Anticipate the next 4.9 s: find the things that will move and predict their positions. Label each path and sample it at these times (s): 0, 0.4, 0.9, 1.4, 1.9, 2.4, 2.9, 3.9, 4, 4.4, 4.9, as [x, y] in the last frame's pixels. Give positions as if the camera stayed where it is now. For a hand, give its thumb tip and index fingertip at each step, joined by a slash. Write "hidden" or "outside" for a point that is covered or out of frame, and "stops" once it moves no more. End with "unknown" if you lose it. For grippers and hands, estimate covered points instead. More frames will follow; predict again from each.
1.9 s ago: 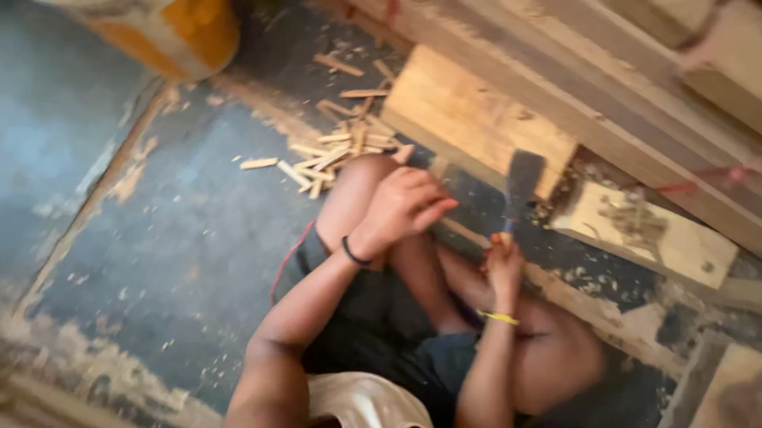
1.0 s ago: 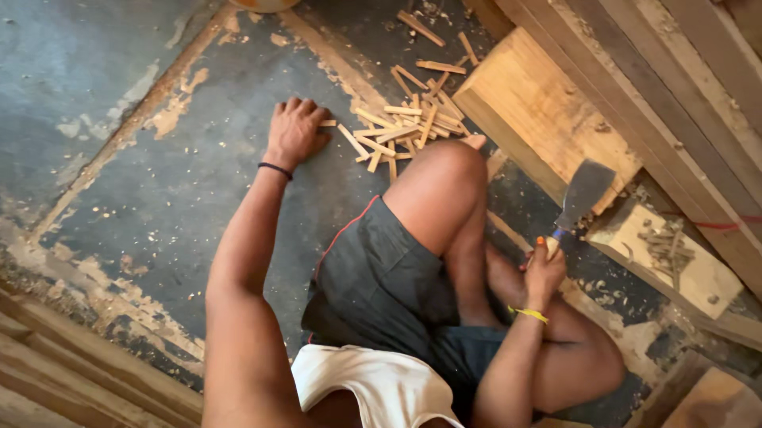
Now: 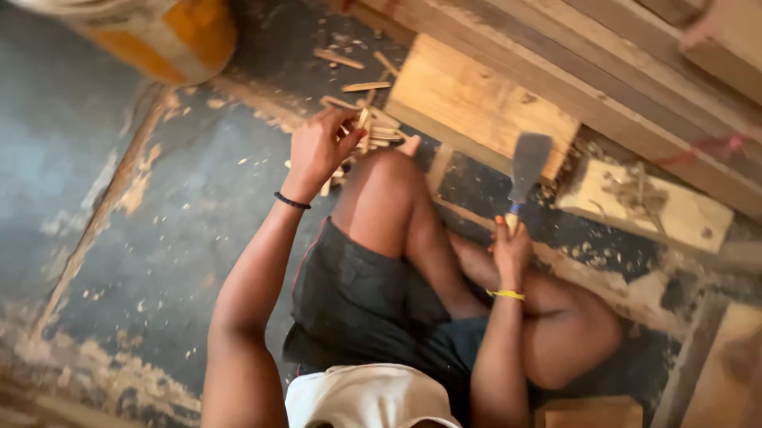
wide chisel with wooden handle and blue collar: [520, 190] [535, 193] [547, 194] [545, 198] [537, 198] [548, 200] [547, 202] [540, 188] [540, 187] [532, 185] [534, 191]
short wooden stick: [362, 119] [414, 113] [496, 103] [603, 91] [603, 91] [569, 87] [540, 84] hidden hidden hidden hidden
left hand: [364, 132]/[356, 119] [526, 127]/[518, 116] [556, 114]/[540, 97] [576, 143]/[568, 120] [583, 213]/[580, 193] [565, 150]/[571, 124] [500, 90]/[502, 84] [301, 150]/[299, 137] [303, 153]/[302, 139] [304, 153]/[305, 145] [292, 157]/[285, 151]
right hand: [499, 217]/[502, 227] [515, 219]/[514, 232] [527, 218]/[521, 228] [529, 223]/[520, 233] [527, 224]/[512, 233] [537, 226]/[522, 231] [535, 224]/[520, 228] [517, 209]/[510, 218] [517, 208]/[510, 218] [512, 209]/[506, 219] [511, 214]/[507, 225]

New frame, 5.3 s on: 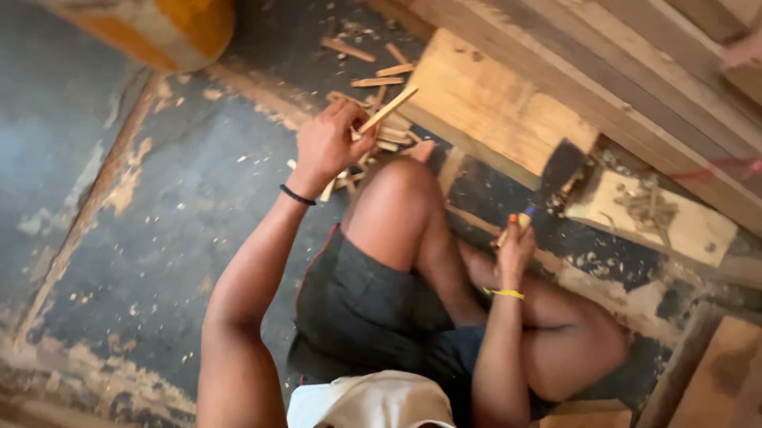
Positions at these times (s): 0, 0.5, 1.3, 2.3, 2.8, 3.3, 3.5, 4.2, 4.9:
wide chisel with wooden handle and blue collar: [543, 194] [539, 189] [541, 195] [549, 213] [548, 214] [542, 212] [541, 210] [533, 210] [526, 202]
long pale wooden stick: [386, 112] [528, 124] [551, 120] [550, 126] stops
left hand: [374, 131]/[361, 125] [520, 135]/[515, 123] [558, 139]/[536, 129] [541, 150]/[538, 134] [587, 229]/[578, 209] [581, 223]/[559, 218] [580, 222]/[557, 216] [575, 217]/[548, 210] [564, 213]/[539, 203]
right hand: [515, 215]/[510, 224] [512, 210]/[506, 218] [511, 216]/[506, 224] [539, 236]/[527, 242] [538, 242]/[523, 246] [536, 242]/[519, 246] [538, 241]/[518, 245] [526, 239]/[508, 250] [514, 228]/[498, 237]

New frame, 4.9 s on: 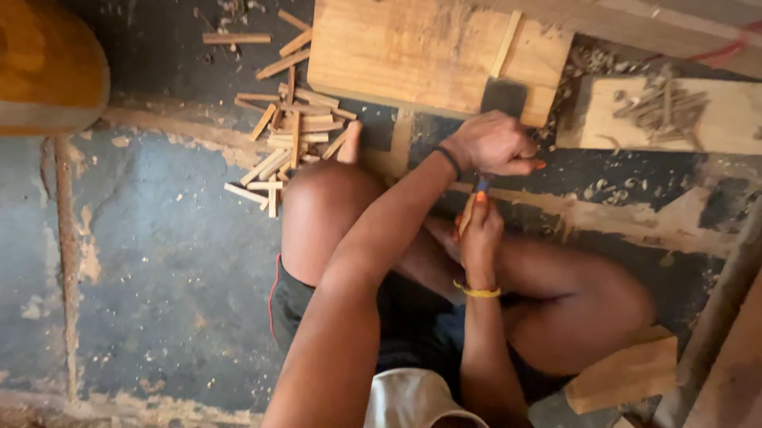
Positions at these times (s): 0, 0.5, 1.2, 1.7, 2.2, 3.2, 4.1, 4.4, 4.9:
wide chisel with wooden handle and blue collar: [491, 157] [491, 142] [506, 111] [523, 102] [505, 169] [518, 168] [517, 168] [511, 161] [501, 151]
left hand: [538, 164]/[506, 157] [538, 154]/[507, 145] [598, 80]/[571, 68] [596, 107]/[562, 97] [571, 193]/[545, 166] [572, 180]/[537, 172] [570, 178]/[532, 167] [566, 171]/[526, 158] [548, 167]/[514, 152]
right hand: [482, 192]/[466, 205] [481, 181]/[465, 193] [493, 155]/[478, 168] [507, 139]/[496, 158] [496, 210]/[490, 213] [526, 207]/[502, 207] [524, 206]/[501, 209] [512, 200]/[493, 212] [494, 190]/[478, 202]

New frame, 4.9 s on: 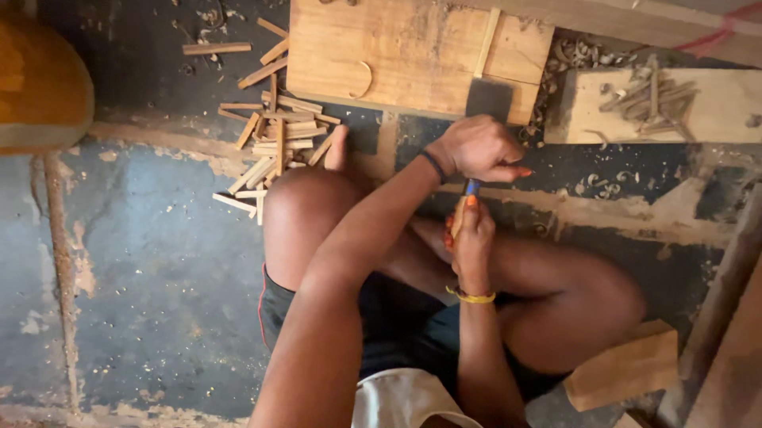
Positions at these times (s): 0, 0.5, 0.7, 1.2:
wide chisel with wooden handle and blue collar: [479, 160] [482, 142] [484, 127] [495, 92]
left hand: [524, 176]/[491, 161] [524, 161]/[496, 146] [530, 146]/[500, 135] [547, 108]/[521, 95]
right hand: [474, 199]/[460, 212] [478, 182]/[460, 196] [481, 168]/[461, 187] [494, 136]/[475, 156]

